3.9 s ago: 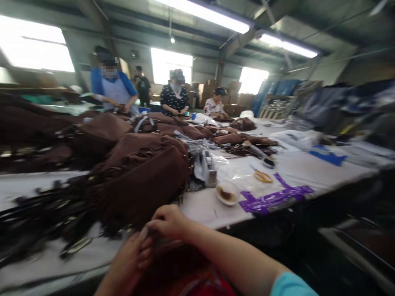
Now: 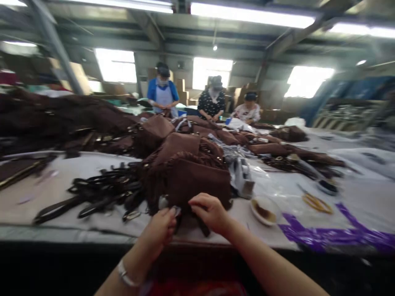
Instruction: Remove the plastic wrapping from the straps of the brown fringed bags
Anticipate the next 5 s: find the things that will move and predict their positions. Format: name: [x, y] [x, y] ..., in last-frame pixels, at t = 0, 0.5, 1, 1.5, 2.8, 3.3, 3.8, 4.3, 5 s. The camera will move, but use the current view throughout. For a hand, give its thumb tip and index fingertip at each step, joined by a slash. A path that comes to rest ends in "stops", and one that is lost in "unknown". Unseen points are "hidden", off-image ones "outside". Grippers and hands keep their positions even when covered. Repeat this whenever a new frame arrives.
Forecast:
brown fringed bag: [199, 186] [197, 193] [197, 195] [198, 195] [197, 194] [198, 194] stops
left hand: [177, 209]/[174, 217] [169, 224]/[168, 234] [170, 230]/[174, 235] [157, 256]/[168, 250] [179, 223]/[178, 235] [181, 221]/[178, 231] [176, 228]/[177, 235] [172, 237]/[175, 246] [168, 237]/[172, 246]
right hand: [190, 207]/[187, 205] [175, 224]/[173, 227] [172, 227]/[175, 231] [175, 223]/[176, 229] [253, 167]/[250, 168] [251, 177]/[250, 181] [247, 193]/[246, 196] [176, 236]/[179, 246] [177, 236]/[176, 243]

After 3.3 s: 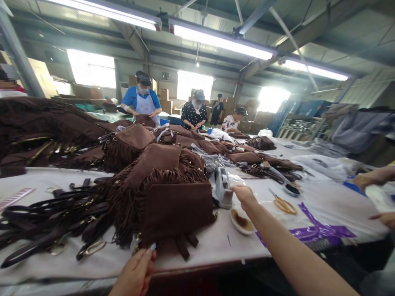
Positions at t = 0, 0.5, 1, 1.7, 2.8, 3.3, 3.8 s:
brown fringed bag: [178, 210] [177, 211] [179, 212] [178, 214] [181, 220] [180, 215] [179, 216]
left hand: [157, 245]/[154, 256] [152, 254]/[153, 262] [146, 266]/[149, 277] [141, 267]/[146, 277] [145, 284]/[151, 281] [147, 264]/[148, 281] unknown
right hand: [230, 187]/[230, 192] [227, 204]/[227, 207] [150, 264]/[154, 277] [152, 264]/[151, 273] [145, 267]/[152, 279] [152, 266]/[151, 276] [154, 267]/[156, 279]

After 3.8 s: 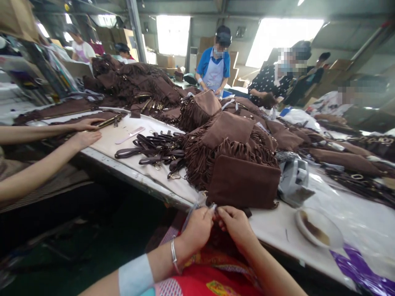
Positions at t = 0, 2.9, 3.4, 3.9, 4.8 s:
dark brown bag strap with gold clasp: hidden [248, 196] [237, 193] [241, 191] [236, 196]

